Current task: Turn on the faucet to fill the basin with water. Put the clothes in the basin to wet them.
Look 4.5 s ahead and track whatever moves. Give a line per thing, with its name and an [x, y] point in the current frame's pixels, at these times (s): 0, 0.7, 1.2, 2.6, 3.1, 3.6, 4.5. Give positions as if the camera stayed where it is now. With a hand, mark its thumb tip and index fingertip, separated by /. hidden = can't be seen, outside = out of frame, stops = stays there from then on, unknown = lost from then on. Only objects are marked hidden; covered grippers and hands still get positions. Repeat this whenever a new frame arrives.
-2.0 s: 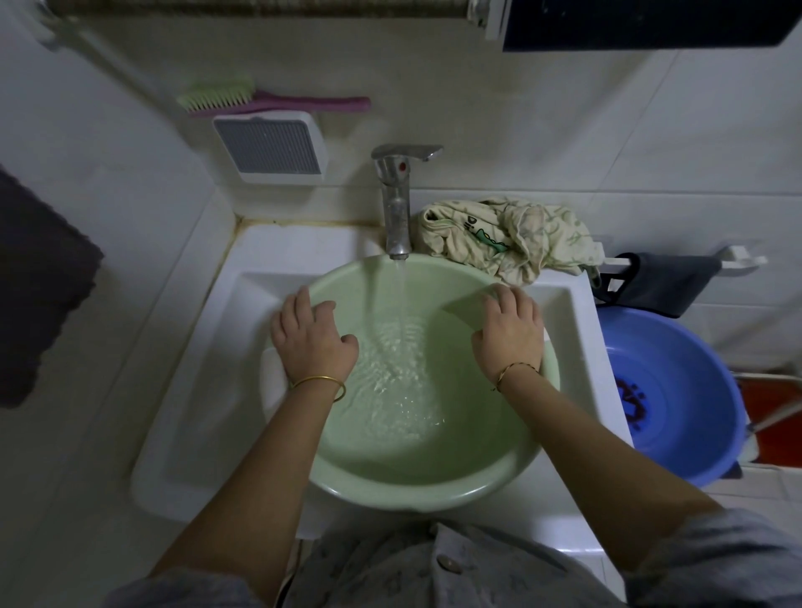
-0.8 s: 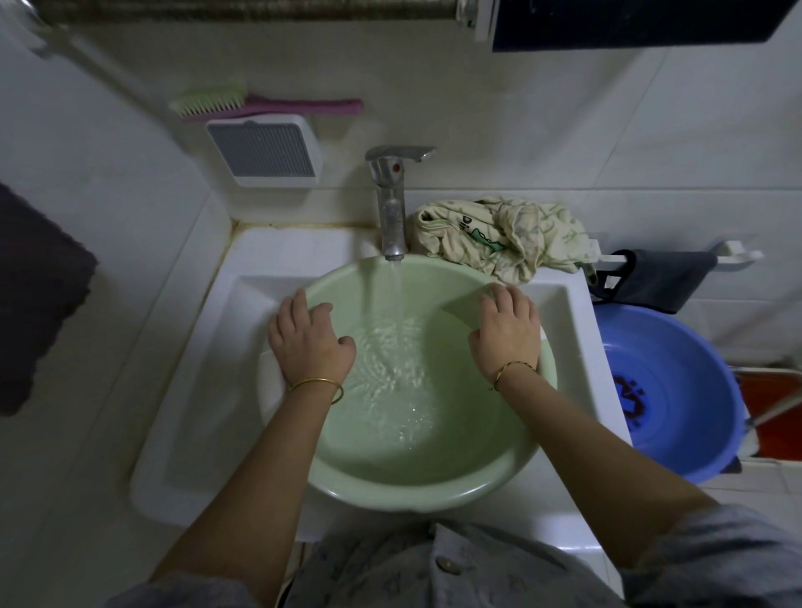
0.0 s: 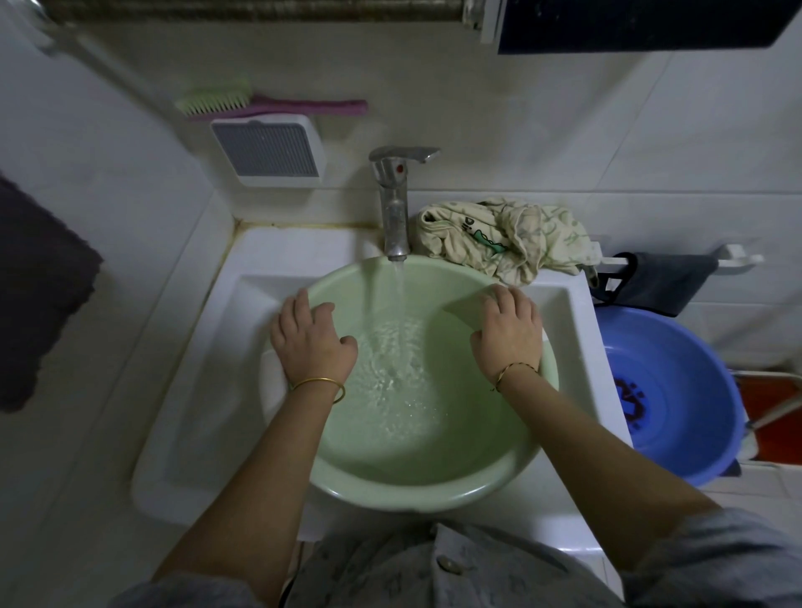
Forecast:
cream patterned garment: [505, 239] [505, 239] [505, 239] [505, 239] [495, 242] [479, 245] [424, 360]
left hand: [341, 342]/[328, 306] [341, 341]/[328, 305] [342, 343]/[329, 307] [342, 341]/[328, 305] [349, 316]/[333, 285] [388, 268]/[398, 274] [387, 332]/[388, 308]
right hand: [483, 332]/[488, 299] [482, 333]/[486, 298] [483, 333]/[487, 298] [483, 334]/[487, 300] [432, 213]/[431, 145] [489, 253]/[471, 234] [491, 274]/[486, 269]

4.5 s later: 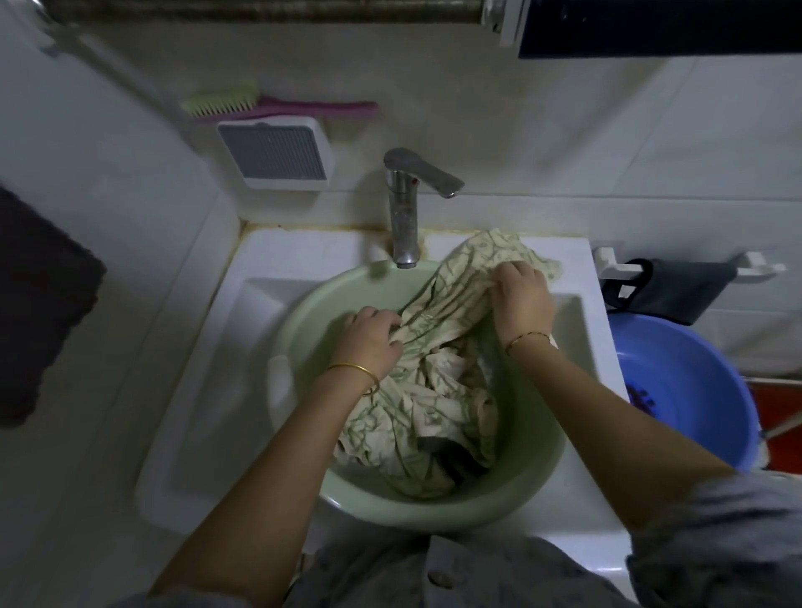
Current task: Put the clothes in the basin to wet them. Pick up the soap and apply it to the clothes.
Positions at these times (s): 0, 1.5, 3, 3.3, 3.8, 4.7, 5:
cream patterned garment: [432, 370] [416, 382] [428, 399] [425, 399] [433, 397] [442, 411] [442, 411]
left hand: [395, 340]/[396, 315] [392, 429]/[392, 359] [398, 379]/[393, 341] [396, 382]/[393, 349] [372, 357]/[376, 302] [210, 44]/outside outside
right hand: [503, 282]/[497, 276] [425, 429]/[415, 359] [443, 367]/[429, 350] [439, 370]/[429, 360] [452, 394]/[407, 355] [342, 113]/[322, 86] [308, 91]/[286, 52]

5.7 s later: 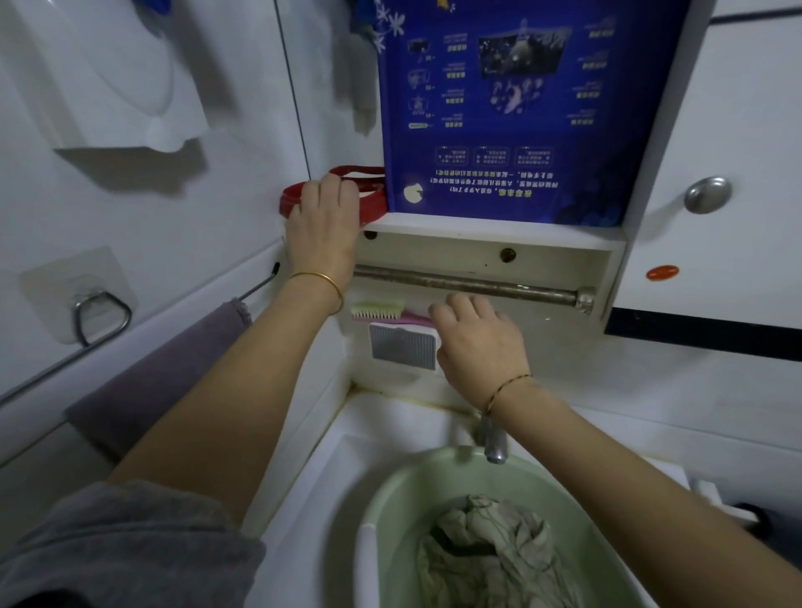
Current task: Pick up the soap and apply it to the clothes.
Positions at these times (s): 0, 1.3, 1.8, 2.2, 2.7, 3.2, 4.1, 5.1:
cream patterned garment: [494, 558] [494, 558] [494, 558] [494, 558] [494, 558] [494, 558] outside [529, 597]
red soap dish: [332, 203] [420, 315] [627, 504] [635, 479] [624, 466] [620, 475] stops
white soap bar: hidden [427, 300] [628, 494] [630, 472] [621, 462] [610, 465] [573, 536] [564, 579]
left hand: [346, 215]/[340, 188] [430, 346]/[441, 340] [555, 547]/[560, 487] [575, 536]/[568, 483] [573, 524]/[562, 481] [556, 523]/[548, 493] outside [475, 510]/[467, 491]
right hand: [457, 359]/[441, 327] [471, 308]/[452, 311] [671, 500]/[654, 494] [665, 472]/[660, 475] [640, 471]/[667, 455] [629, 477]/[629, 457] [554, 522]/[566, 504] [555, 605]/[570, 586]

